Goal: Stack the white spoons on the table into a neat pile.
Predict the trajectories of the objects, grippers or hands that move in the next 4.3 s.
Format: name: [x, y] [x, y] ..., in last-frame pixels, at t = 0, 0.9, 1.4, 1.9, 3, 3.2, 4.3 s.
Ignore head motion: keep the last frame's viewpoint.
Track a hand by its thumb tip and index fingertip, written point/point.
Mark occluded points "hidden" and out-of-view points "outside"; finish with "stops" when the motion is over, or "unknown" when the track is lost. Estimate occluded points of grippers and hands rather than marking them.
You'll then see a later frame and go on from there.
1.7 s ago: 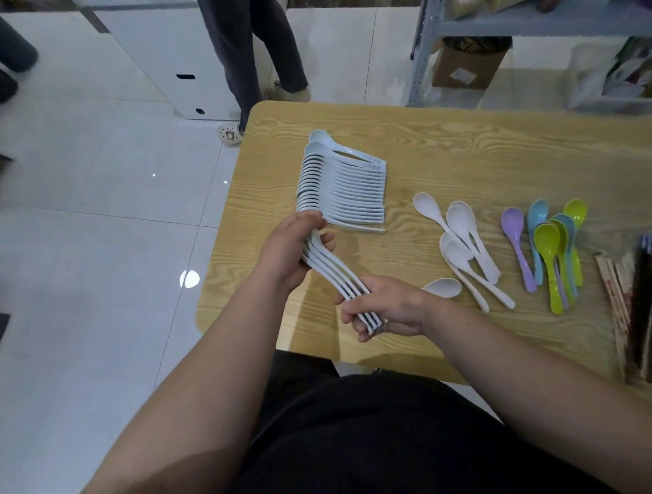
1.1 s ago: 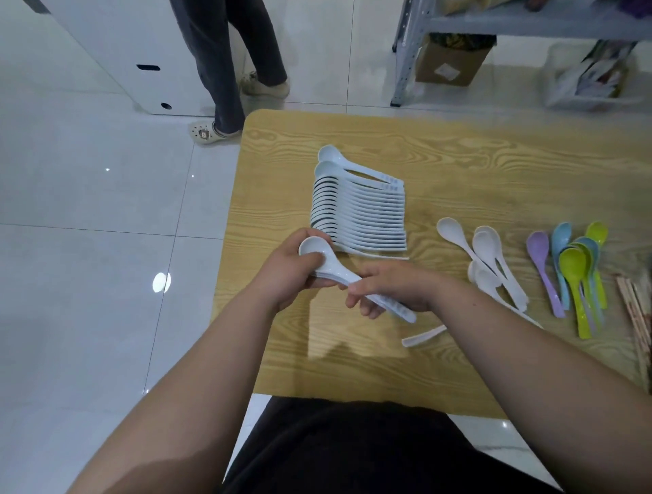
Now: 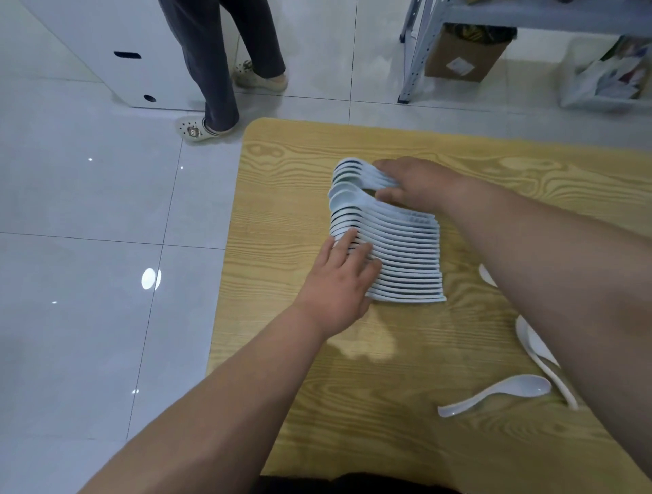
small bunch of bluish-white spoons: [371, 175] [346, 225] hidden hidden hidden hidden hidden
long nested stack of bluish-white spoons: [388, 247] [362, 287] [361, 282] [356, 280] stops
left hand: [364, 301]/[368, 264] [344, 339]/[360, 302] [343, 343]/[358, 304] [341, 338]/[355, 301] [326, 328]/[354, 299] [328, 330]/[337, 313] [336, 335]/[348, 305]
right hand: [377, 195]/[377, 163] [346, 239]/[338, 208] [339, 231]/[319, 208] [357, 246]/[357, 215] [359, 241]/[356, 224] [359, 241]/[356, 222] [372, 228]/[356, 220]

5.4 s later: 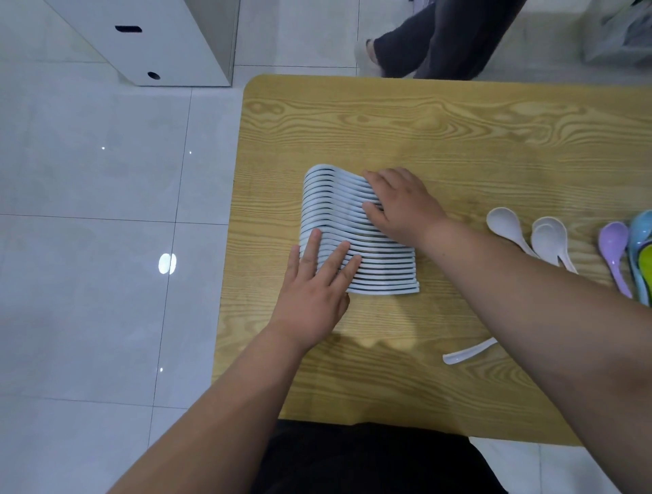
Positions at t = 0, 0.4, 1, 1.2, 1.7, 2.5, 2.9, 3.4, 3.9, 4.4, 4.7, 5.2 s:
white plastic spoon: [487, 344] [487, 344] [487, 344] [487, 344] [487, 344] [507, 334] [501, 338] [503, 372] [436, 381] [416, 393] [475, 397] [497, 400]
white plastic spoon: hidden hidden hidden [554, 312] [554, 312] [554, 312] [543, 319] [543, 342] [474, 355] [479, 361] [507, 402] [518, 414]
white plastic spoon: hidden hidden [545, 292] [545, 292] [545, 292] [527, 291] [521, 307] [531, 323] [530, 330] [473, 333] [496, 364] [517, 346]
left hand: [340, 289]/[352, 254] [350, 291]/[350, 247] [359, 292]/[357, 258] [375, 334]/[368, 311] [463, 399]/[457, 368] [496, 345]/[487, 319] [502, 367]/[496, 349] [517, 375]/[519, 360] [452, 386]/[447, 369] [425, 402]/[428, 390] [482, 398]/[493, 390] [525, 417]/[514, 385]
right hand: [367, 204]/[369, 174] [364, 204]/[373, 166] [400, 245]/[395, 215] [435, 309]/[425, 292] [539, 416]/[527, 385] [588, 347]/[574, 316] [607, 351]/[577, 327] [586, 370]/[591, 361] [558, 380]/[555, 359] [506, 370]/[505, 375] [513, 419]/[507, 406] [584, 429]/[556, 383]

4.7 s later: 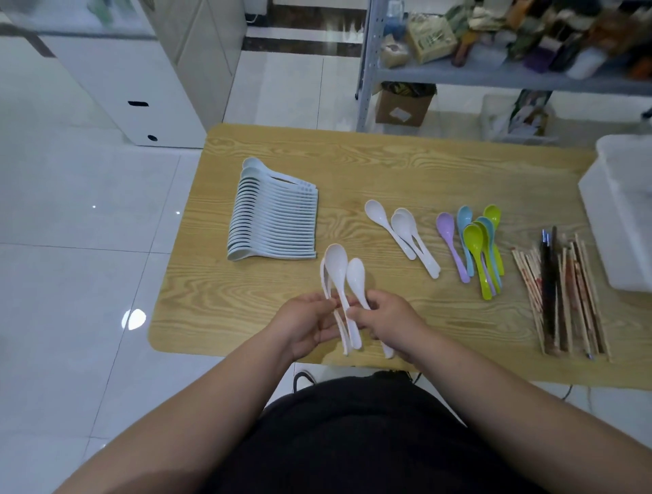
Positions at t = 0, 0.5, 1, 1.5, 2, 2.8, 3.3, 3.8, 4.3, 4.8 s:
white plastic spoon: [332, 306] [340, 299] [327, 300] [332, 306] [314, 310] [367, 266] [390, 206] [382, 185] stops
white plastic spoon: [342, 295] [346, 299] [331, 302] [335, 307] [316, 307] [367, 268] [390, 208] [382, 187] stops
white plastic spoon: [366, 305] [369, 282] [340, 296] [345, 300] [323, 296] [364, 273] [385, 216] [379, 195] [381, 197] [382, 200]
left hand: [336, 305]/[344, 300] [353, 304]/[353, 292] [335, 307]/[347, 297] [337, 307]/[341, 302] [312, 266]/[308, 262] [337, 266]/[352, 255] [364, 206]/[373, 197] [361, 193]/[363, 185] [363, 185]/[363, 182] [366, 191]/[362, 181]
right hand: [348, 308]/[346, 302] [370, 290]/[356, 265] [337, 302]/[334, 292] [330, 325]/[319, 291] [332, 327]/[328, 314] [382, 282]/[389, 280] [403, 215]/[403, 219] [398, 195]/[396, 190] stops

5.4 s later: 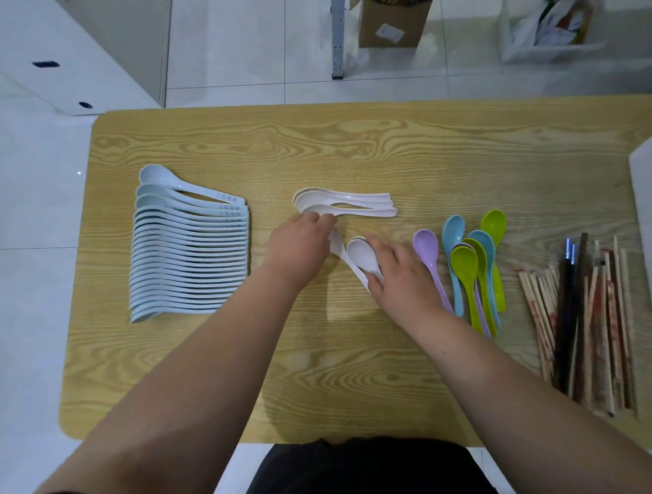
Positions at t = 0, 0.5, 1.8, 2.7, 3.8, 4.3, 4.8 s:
white plastic spoon: [342, 195] [342, 195] [342, 195] [342, 195] [340, 196] [330, 215] [335, 226]
white plastic spoon: [343, 201] [343, 201] [343, 201] [343, 201] [341, 201] [330, 219] [334, 230]
white plastic spoon: [348, 211] [348, 211] [348, 211] [348, 211] [343, 211] [330, 225] [335, 234]
white plastic spoon: [347, 261] [334, 316] [243, 490] [286, 394] [347, 240] [331, 239] [334, 243]
pair of white plastic spoons: [372, 265] [370, 306] outside [285, 397] [349, 235] [331, 233] [334, 239]
left hand: [319, 237]/[326, 224] [298, 302]/[309, 295] [208, 416]/[231, 407] [229, 344]/[246, 341] [307, 249]/[308, 236] [311, 244]/[302, 213] [316, 246]/[315, 221]
right hand: [370, 278]/[371, 239] [377, 309]/[360, 295] [222, 438]/[232, 439] [309, 382]/[290, 409] [370, 215]/[355, 191] [350, 240]/[355, 230] [342, 249]/[354, 221]

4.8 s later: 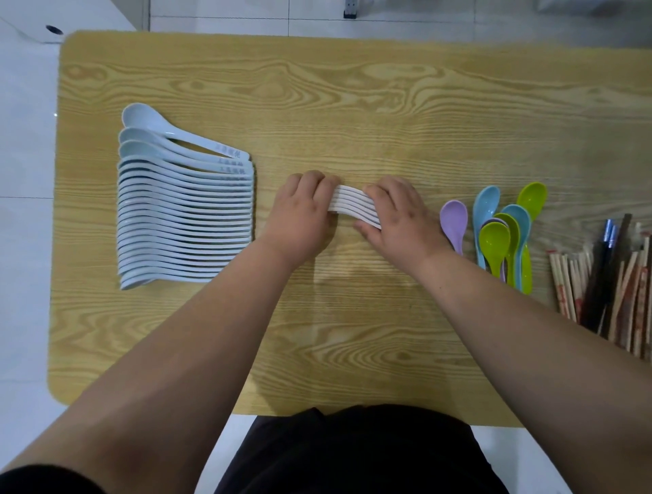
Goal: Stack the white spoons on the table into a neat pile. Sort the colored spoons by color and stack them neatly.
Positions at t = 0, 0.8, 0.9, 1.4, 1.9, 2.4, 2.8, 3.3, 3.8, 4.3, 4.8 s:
white plastic spoon: [352, 191] [345, 184] [339, 183] [334, 185] stops
white plastic spoon: [351, 196] [345, 188] [339, 187] [334, 189] stops
white plastic spoon: [351, 200] [345, 192] [339, 192] [334, 193] stops
white plastic spoon: [349, 211] [342, 204] [337, 204] [333, 206] [336, 212] stops
pair of white plastic spoons: [350, 206] [344, 198] [338, 198] [334, 200] [336, 203] stops
green plastic spoon: [495, 257] [495, 257] [495, 257] [495, 257] [495, 257] [495, 257] [495, 257] [495, 257] [480, 266] [462, 273] [456, 284]
green plastic spoon: [530, 217] [530, 217] [530, 217] [530, 217] [530, 217] [530, 217] [530, 217] [530, 217] [519, 221] [516, 240] [515, 241]
purple plastic spoon: [456, 238] [456, 238] [456, 238] [456, 238] [456, 238] [456, 238] [456, 238] [456, 238] [447, 214] [442, 212] [453, 248]
blue plastic spoon: [521, 244] [521, 244] [521, 244] [521, 244] [521, 244] [521, 244] [521, 244] [521, 244] [508, 252] stops
blue plastic spoon: [481, 222] [481, 222] [481, 222] [481, 222] [481, 222] [481, 222] [481, 222] [481, 222] [481, 222] [475, 219] [484, 235]
left hand: [329, 213]/[329, 184] [321, 208]/[323, 175] [316, 207]/[316, 176] [308, 209]/[308, 172] [317, 214]/[316, 163] [320, 318]/[326, 285] [332, 358]/[335, 314] [377, 348]/[366, 302] [503, 262]/[483, 236] [484, 236]/[468, 230] [469, 251]/[463, 250]
right hand: [359, 218]/[374, 187] [352, 210]/[365, 175] [346, 210]/[357, 175] [340, 213]/[352, 176] [338, 220]/[353, 174] [366, 333]/[364, 293] [394, 394]/[394, 357] [522, 299]/[524, 276] [527, 277]/[533, 251] [523, 289]/[526, 283] [525, 278]/[529, 279]

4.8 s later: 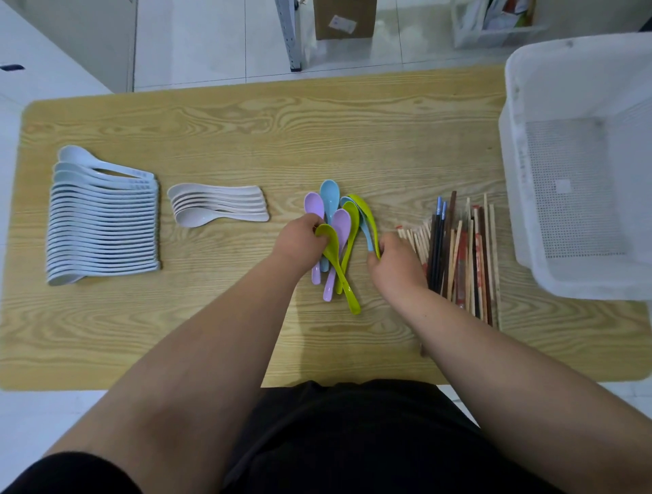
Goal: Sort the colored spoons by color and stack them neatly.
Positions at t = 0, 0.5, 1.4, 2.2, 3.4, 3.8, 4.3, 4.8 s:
green plastic spoon: [336, 266] [328, 283] [319, 303] [248, 324] [275, 287] [306, 208] [297, 280] [266, 313]
green plastic spoon: [349, 244] [350, 243] [317, 293] [245, 327] [275, 288] [308, 206] [300, 279] [267, 314]
green plastic spoon: [371, 223] [351, 225] [335, 260] [236, 304] [279, 287] [312, 206] [304, 279] [274, 306]
purple plastic spoon: [315, 219] [315, 219] [315, 219] [315, 219] [315, 219] [315, 238] [310, 250] [277, 274]
purple plastic spoon: [337, 252] [337, 252] [337, 252] [337, 252] [341, 276] [351, 261] [318, 250] [285, 277]
left hand: [322, 232]/[323, 232] [315, 250]/[321, 252] [280, 263]/[282, 276] [186, 268]/[199, 277] [284, 249]/[283, 236] [321, 207]/[306, 198] [303, 237]/[297, 231] [265, 262]/[258, 262]
right hand: [373, 250]/[378, 251] [347, 254]/[359, 261] [329, 313]/[338, 308] [245, 324]/[230, 336] [333, 293]/[338, 276] [351, 282]/[352, 274] [317, 266]/[317, 253] [288, 300]/[283, 286]

